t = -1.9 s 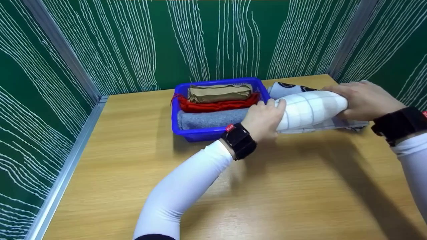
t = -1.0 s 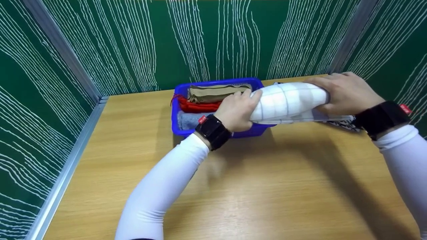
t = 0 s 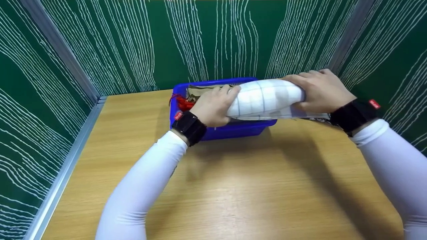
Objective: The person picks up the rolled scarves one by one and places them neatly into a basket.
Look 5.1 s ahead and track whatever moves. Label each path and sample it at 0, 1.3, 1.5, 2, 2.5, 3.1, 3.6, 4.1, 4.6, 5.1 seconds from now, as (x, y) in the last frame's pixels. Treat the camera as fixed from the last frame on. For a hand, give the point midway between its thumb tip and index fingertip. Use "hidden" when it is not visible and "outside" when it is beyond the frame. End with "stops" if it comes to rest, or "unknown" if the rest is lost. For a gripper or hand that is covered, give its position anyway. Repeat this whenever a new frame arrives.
rolled white plaid scarf: (265, 99) (237, 96) (232, 96) (224, 95) (220, 95) (216, 92) (214, 93) (214, 97) (215, 99) (215, 101)
left hand: (243, 102) (217, 100) (214, 100) (206, 99) (202, 99) (198, 93) (196, 95) (198, 100) (199, 102) (200, 102)
right hand: (295, 94) (269, 89) (265, 87) (256, 86) (252, 87) (247, 83) (243, 85) (241, 92) (243, 95) (243, 97)

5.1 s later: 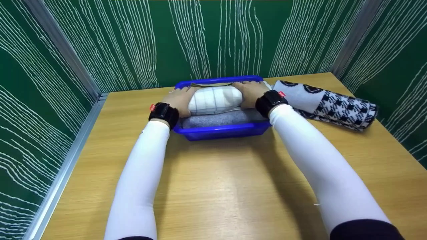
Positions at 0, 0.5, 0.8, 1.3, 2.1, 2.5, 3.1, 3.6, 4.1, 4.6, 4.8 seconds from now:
left hand: (202, 101) (198, 102) (200, 102) (197, 100) (202, 100) (206, 101) (211, 104) (216, 108) (223, 112) (230, 118) (232, 119)
right hand: (246, 95) (248, 95) (252, 95) (255, 93) (268, 85) (277, 83) (289, 85) (297, 87) (306, 88) (317, 90) (321, 92)

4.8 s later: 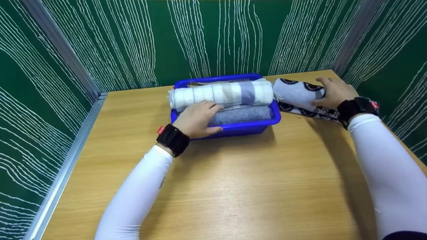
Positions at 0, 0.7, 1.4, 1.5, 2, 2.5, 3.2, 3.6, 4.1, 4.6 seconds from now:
rolled black-and-white smiley houndstooth scarf: (322, 103) (322, 103) (322, 102) (323, 102) (324, 103) (323, 105) (323, 109) (322, 111) (323, 113) (323, 117)
left hand: (231, 118) (239, 118) (246, 119) (248, 119) (256, 118) (268, 117) (280, 118) (289, 120) (294, 123) (300, 128)
right hand: (322, 90) (332, 97) (336, 102) (336, 103) (337, 103) (339, 105) (337, 108) (335, 111) (334, 114) (334, 117)

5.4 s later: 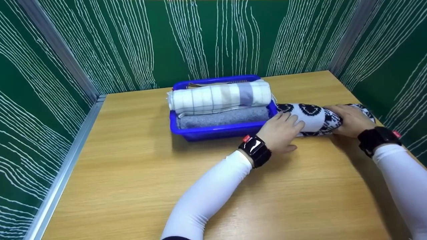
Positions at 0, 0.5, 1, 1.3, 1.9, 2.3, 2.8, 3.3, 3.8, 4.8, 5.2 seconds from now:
rolled black-and-white smiley houndstooth scarf: (322, 120) (321, 121) (320, 122) (320, 125) (319, 130) stops
right hand: (334, 118) (334, 119) (334, 118) (334, 120) (334, 125) (332, 127) (339, 126) (341, 125) (339, 126) (337, 121) (338, 117)

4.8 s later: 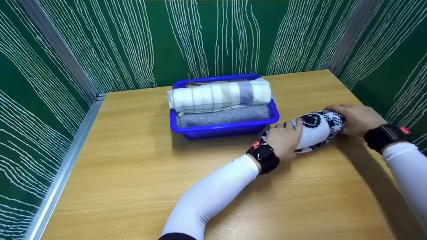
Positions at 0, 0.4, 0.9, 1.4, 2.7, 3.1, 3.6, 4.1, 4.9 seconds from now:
rolled black-and-white smiley houndstooth scarf: (317, 129) (317, 127) (319, 122) (320, 118) (309, 104) (300, 103) (290, 101) (283, 101) (268, 99)
left hand: (306, 135) (306, 133) (306, 130) (306, 125) (293, 110) (281, 107) (273, 105) (263, 102) (247, 99)
right hand: (337, 119) (339, 115) (340, 111) (342, 105) (337, 92) (331, 91) (323, 90) (317, 92) (306, 90)

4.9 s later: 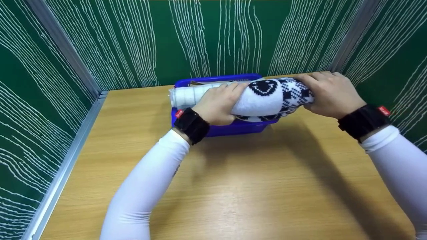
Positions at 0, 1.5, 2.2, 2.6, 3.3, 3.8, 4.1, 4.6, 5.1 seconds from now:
rolled black-and-white smiley houndstooth scarf: (270, 99) (242, 100) (232, 103) (225, 105) (221, 104) (222, 105) stops
left hand: (249, 98) (224, 101) (213, 103) (207, 105) (202, 104) (201, 106) (207, 110) (209, 113) (209, 113)
right hand: (307, 90) (281, 90) (271, 96) (263, 99) (257, 99) (257, 100) (255, 104) stops

